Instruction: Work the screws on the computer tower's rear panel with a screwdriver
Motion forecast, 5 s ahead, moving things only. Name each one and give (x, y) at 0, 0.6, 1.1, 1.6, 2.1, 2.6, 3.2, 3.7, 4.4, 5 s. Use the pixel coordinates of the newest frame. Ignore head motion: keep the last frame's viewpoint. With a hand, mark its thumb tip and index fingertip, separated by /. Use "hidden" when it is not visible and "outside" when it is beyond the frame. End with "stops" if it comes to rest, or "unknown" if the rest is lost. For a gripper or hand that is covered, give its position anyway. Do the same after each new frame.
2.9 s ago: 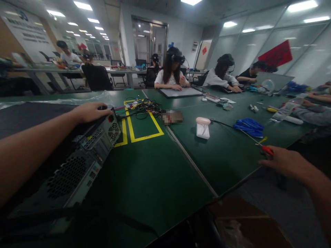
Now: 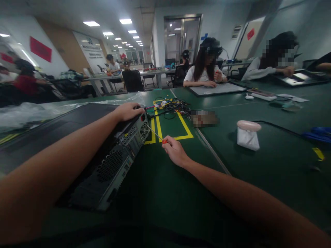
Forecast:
red-handled screwdriver: (162, 140) (146, 151) (144, 152) (143, 151) (143, 152) stops
right hand: (161, 144)/(163, 146) (146, 156)/(145, 154) (144, 158)/(145, 155) (141, 157)/(145, 153) (142, 160)/(147, 153) (141, 161)/(145, 156) (142, 161)/(147, 156) (143, 158)/(145, 158) (142, 163)/(147, 155) (144, 157)/(146, 157)

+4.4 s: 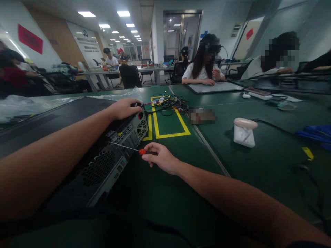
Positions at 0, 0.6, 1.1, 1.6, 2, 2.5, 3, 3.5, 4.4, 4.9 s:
right hand: (138, 160)/(144, 152) (140, 153)/(143, 154) (139, 159)/(144, 153) (139, 158)/(143, 152) (139, 157)/(143, 153) (139, 159)/(143, 153) (139, 157)/(143, 152) (139, 154)/(142, 154) (138, 159)/(143, 153) (139, 157)/(142, 153)

